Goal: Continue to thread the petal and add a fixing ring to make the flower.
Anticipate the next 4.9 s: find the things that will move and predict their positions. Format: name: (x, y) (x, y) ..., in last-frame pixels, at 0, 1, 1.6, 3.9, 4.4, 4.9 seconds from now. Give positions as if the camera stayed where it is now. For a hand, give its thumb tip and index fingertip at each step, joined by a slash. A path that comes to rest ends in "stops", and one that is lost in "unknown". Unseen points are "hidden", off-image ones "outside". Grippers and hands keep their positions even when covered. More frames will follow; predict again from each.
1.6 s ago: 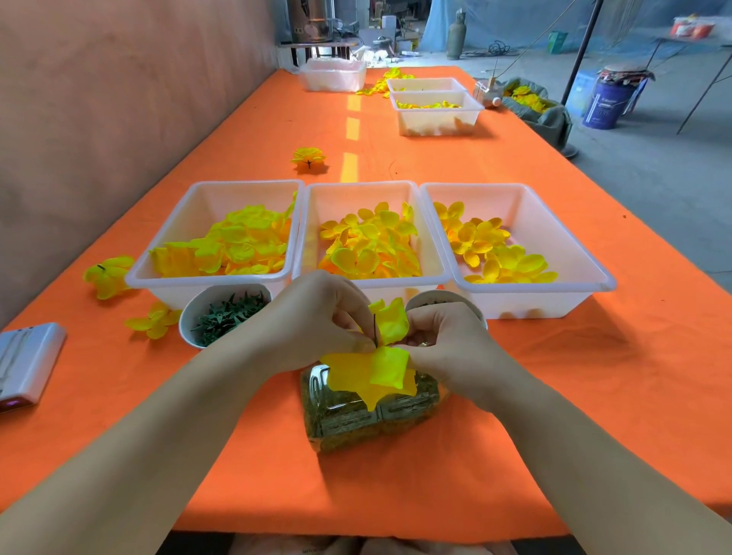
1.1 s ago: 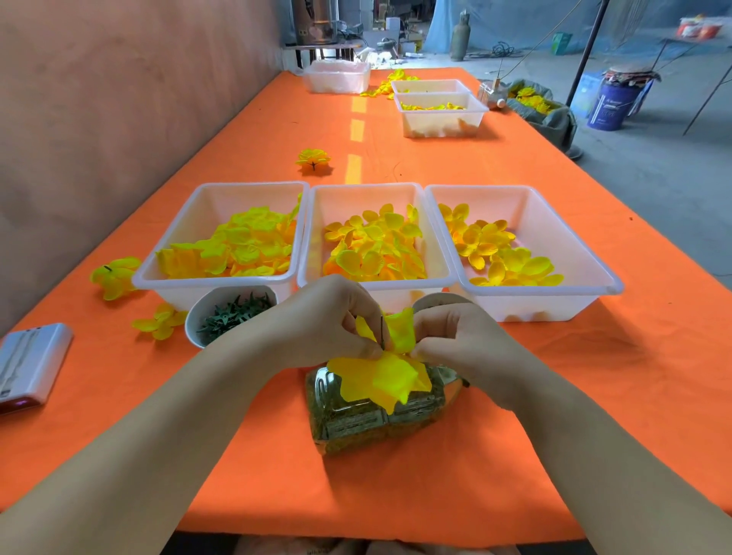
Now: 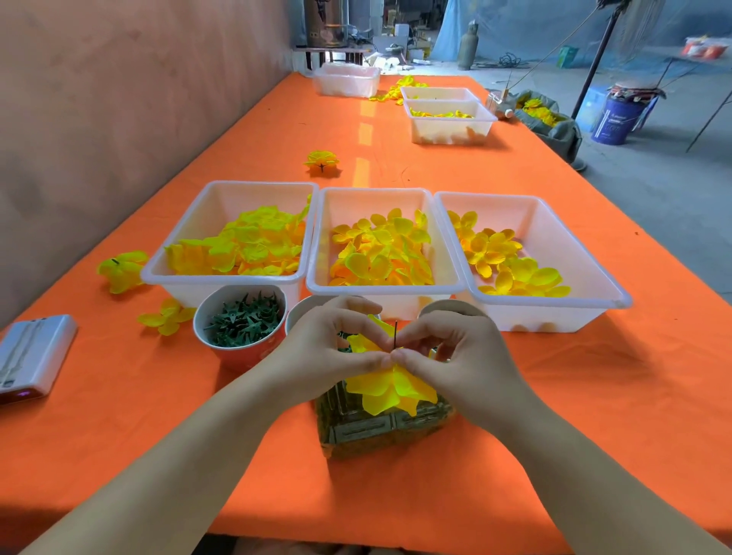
green star-shaped plastic calyx: hidden hidden (251, 320) hidden hidden (397, 329)
left hand: (396, 357)/(394, 349) (223, 309)/(232, 305) (246, 325)/(240, 324) unknown
right hand: (389, 355)/(394, 349) (383, 366)/(380, 352) stops

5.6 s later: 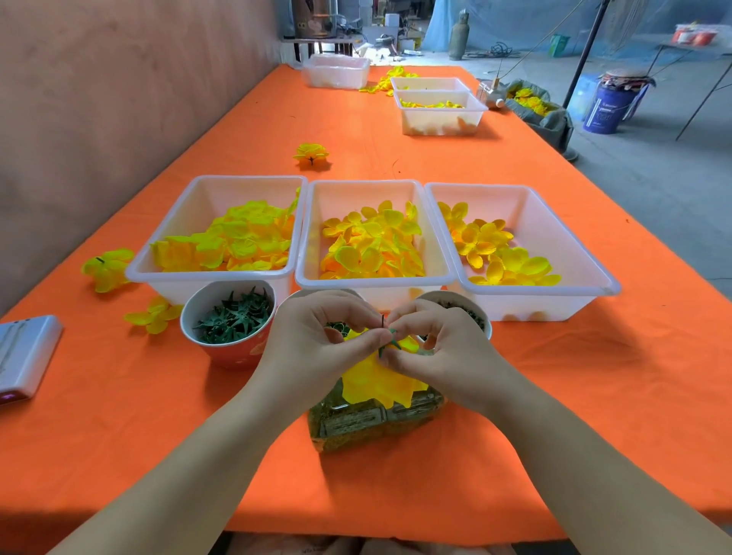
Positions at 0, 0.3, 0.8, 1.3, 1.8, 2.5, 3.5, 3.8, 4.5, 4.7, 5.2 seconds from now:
layered yellow fabric flower: (381, 371) (379, 370) (379, 370) (379, 372) (386, 371) (382, 373) (385, 375) (385, 370) (380, 361) (377, 355) (376, 355)
left hand: (392, 329)/(388, 327) (390, 340)/(384, 339) (387, 342)/(379, 343) (392, 341)/(377, 343) (380, 339)/(388, 336) (383, 342)/(375, 348) (384, 346)/(380, 341) (374, 350)/(372, 340) (385, 355)/(378, 344) (382, 358)/(375, 345) (388, 352)/(378, 343)
right hand: (373, 352)/(376, 345) (372, 368)/(378, 341) (368, 370)/(377, 341) (368, 371)/(376, 346) (391, 337)/(384, 325) (386, 343)/(389, 344) (390, 345)/(385, 341) (389, 344)/(383, 336) (373, 339)/(380, 338) stops

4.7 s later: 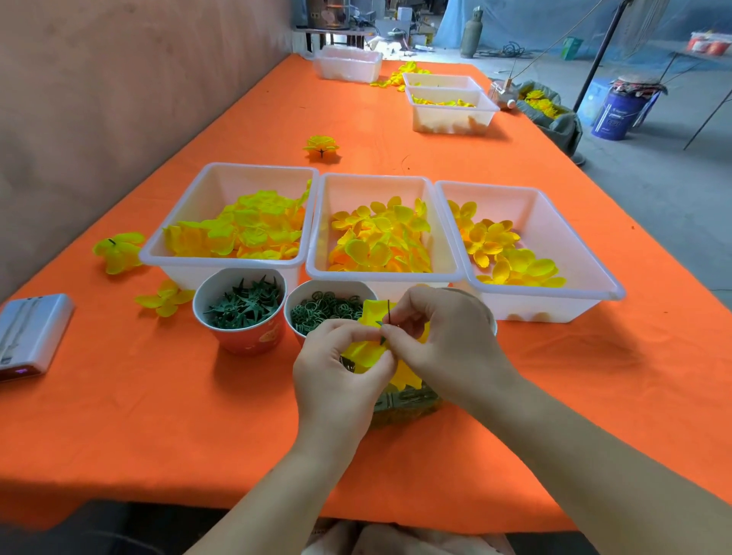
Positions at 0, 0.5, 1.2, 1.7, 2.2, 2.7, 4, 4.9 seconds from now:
layered yellow fabric flower: (387, 346) (386, 346) (392, 352) (391, 350) (394, 354) (394, 352) (392, 352) (407, 338)
left hand: (392, 349)/(385, 336) (398, 344)/(389, 334) (386, 335)/(387, 339) (387, 325)/(386, 341) (387, 320)/(389, 333) (388, 322)/(389, 330) (404, 335)/(404, 316) (389, 332)/(404, 293)
right hand: (383, 328)/(387, 330) (382, 327)/(393, 331) (402, 333)/(400, 326) (399, 338)/(416, 343) (395, 336)/(422, 344) (395, 328)/(412, 334) (387, 329)/(388, 332) (393, 333)/(383, 328)

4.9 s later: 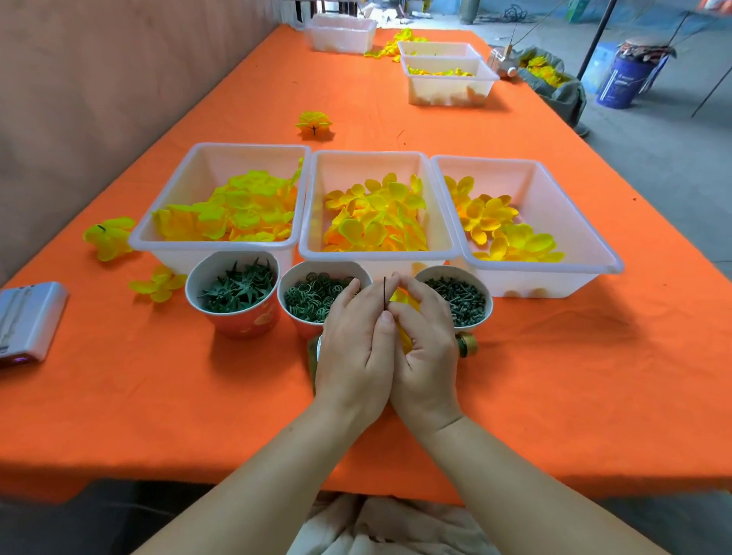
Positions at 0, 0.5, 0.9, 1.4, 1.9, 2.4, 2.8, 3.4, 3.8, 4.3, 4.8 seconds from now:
layered yellow fabric flower: (401, 317) (387, 331) (386, 333) (387, 333) (385, 337) (383, 312) (408, 192) (421, 228) (419, 244) (417, 252) (405, 243)
green star-shaped plastic calyx: hidden (387, 321) (386, 315) (385, 313) (378, 324) (383, 296) hidden hidden hidden hidden hidden
left hand: (382, 312)/(397, 272) (370, 320)/(374, 312) (381, 318)/(380, 322) (381, 319)/(375, 324) (342, 314)/(352, 291) (388, 358)/(375, 274) (354, 223)/(352, 206) (397, 216)/(394, 184) (385, 191)/(400, 205) (394, 206)/(389, 206) (373, 192)/(379, 195)
right hand: (386, 313)/(377, 308) (403, 319)/(393, 300) (389, 318)/(393, 320) (389, 316)/(392, 320) (377, 323)/(379, 319) (377, 291)/(388, 293) (425, 203)/(421, 194) (419, 224)/(400, 200) (427, 226)/(389, 216) (410, 230)/(386, 226) (399, 240)/(388, 226)

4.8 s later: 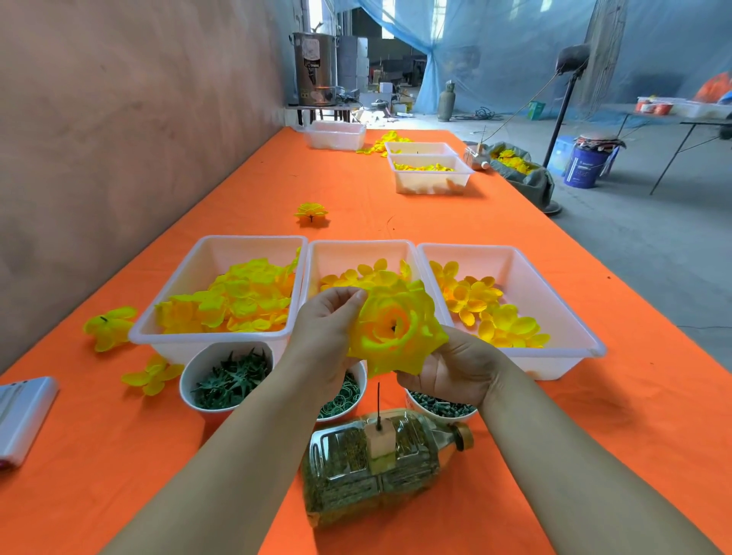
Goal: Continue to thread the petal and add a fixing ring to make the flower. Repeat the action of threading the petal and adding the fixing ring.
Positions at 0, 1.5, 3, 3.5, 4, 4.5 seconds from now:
layered yellow fabric flower: (396, 328) (361, 296) (314, 231) stops
left hand: (364, 291)/(369, 294) (368, 279)/(367, 270) (312, 272)/(311, 264) (334, 329)/(336, 323) (385, 393)/(391, 379) (386, 381)/(410, 407)
right hand: (389, 336)/(378, 324) (370, 263)/(376, 271) (347, 246)/(341, 241) (429, 368)/(421, 365) (428, 377)/(421, 375) (428, 364)/(426, 364)

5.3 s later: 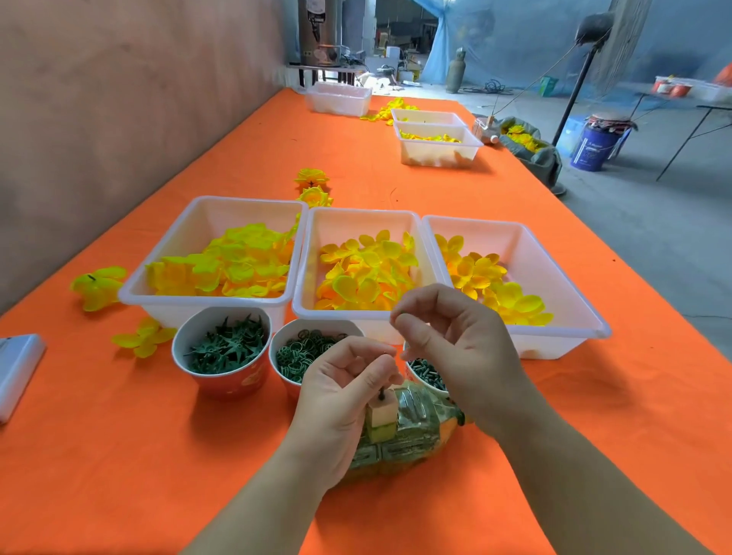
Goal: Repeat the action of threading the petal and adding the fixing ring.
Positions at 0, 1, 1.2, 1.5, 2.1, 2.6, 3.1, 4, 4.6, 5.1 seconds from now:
small dark green plastic pin: (392, 322) (383, 354) (384, 353) (380, 350) (384, 393) hidden hidden (382, 393) stops
single yellow petal piece: hidden hidden hidden hidden hidden hidden (508, 302) (459, 276) (381, 297) (383, 348)
left hand: (396, 363)/(396, 357) (392, 364)/(396, 368) (391, 364)/(396, 364) (387, 363)/(395, 361) (387, 372)/(387, 371) (397, 388)/(392, 385) (399, 384)/(389, 382) (387, 371)/(387, 365) (376, 308)/(372, 294) (346, 343)/(370, 339)
right hand: (401, 318)/(396, 317) (389, 349)/(385, 349) (390, 349)/(384, 349) (385, 351)/(383, 352) (381, 383)/(384, 385) (501, 289)/(495, 281) (515, 312)/(520, 311) (468, 269)/(465, 264) (390, 301)/(393, 291) (397, 369)/(394, 354)

